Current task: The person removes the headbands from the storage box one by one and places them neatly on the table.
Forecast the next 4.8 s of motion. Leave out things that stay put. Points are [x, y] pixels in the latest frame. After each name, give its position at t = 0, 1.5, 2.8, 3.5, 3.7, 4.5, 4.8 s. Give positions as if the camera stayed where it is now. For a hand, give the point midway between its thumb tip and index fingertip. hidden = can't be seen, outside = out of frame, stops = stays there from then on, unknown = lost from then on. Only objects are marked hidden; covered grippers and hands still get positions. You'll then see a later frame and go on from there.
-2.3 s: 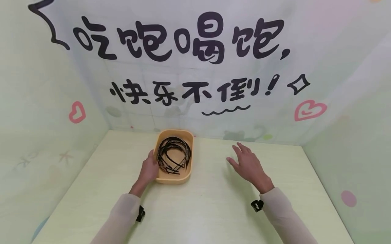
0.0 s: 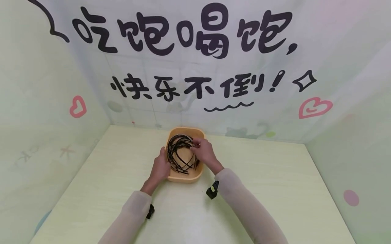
black toothed headband: [182, 149] [183, 139] [213, 139] [221, 143] [221, 145] [219, 151] [219, 152]
right hand: [186, 144] [191, 135] [220, 135] [228, 141] [228, 142] [226, 148] [226, 148]

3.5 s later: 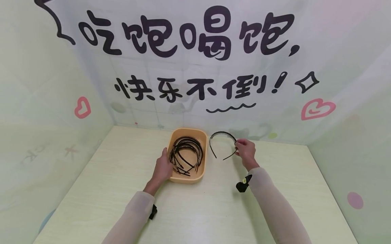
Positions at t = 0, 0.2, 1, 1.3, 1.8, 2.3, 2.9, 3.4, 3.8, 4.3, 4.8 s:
black toothed headband: [223, 144] [223, 146] [221, 152] stops
right hand: [230, 142] [231, 144] [228, 149] [228, 149] [230, 148] [220, 142] [197, 144] [187, 145] [186, 147] [187, 147] [187, 151]

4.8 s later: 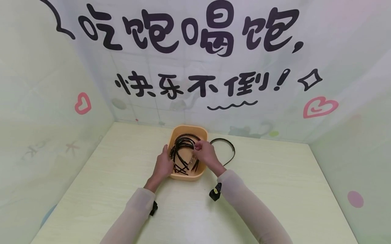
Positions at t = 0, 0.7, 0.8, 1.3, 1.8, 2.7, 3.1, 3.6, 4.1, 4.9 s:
black toothed headband: [186, 152] [191, 149] [192, 148] [197, 144] [211, 141] [232, 142] [239, 144] [245, 146] [249, 150] [250, 153]
right hand: [188, 149] [194, 142] [195, 141] [203, 136] [218, 133] [239, 135] [245, 137] [251, 140] [255, 145] [254, 148]

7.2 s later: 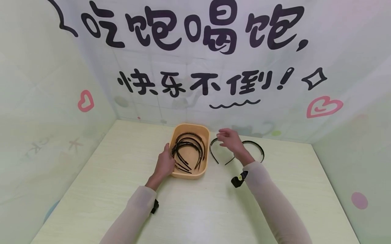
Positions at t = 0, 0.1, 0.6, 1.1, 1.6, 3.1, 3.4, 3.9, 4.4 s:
right hand: [213, 133] [210, 133] [198, 134] [190, 135] [187, 133] [187, 133] [191, 137] [192, 139] [196, 136]

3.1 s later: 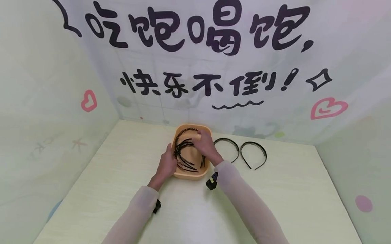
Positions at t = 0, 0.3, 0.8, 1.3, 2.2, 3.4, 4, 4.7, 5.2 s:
larger black toothed headband: [189, 143] [190, 144] [189, 146] [190, 143] [191, 134] [225, 135] [246, 138] [259, 145] [273, 149]
right hand: [190, 134] [193, 138] [195, 140] [198, 137] [201, 132] [233, 132] [253, 135] [267, 140] [280, 145]

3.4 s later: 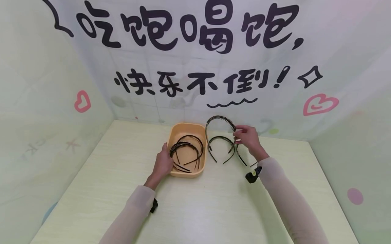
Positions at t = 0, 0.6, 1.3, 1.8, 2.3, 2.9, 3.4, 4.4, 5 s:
larger black toothed headband: [221, 133] [241, 136] [254, 142] [268, 146] [276, 150] [280, 154] [276, 155] stops
right hand: [229, 130] [248, 132] [262, 137] [274, 142] [283, 145] [287, 149] [285, 151] [251, 134] [219, 135]

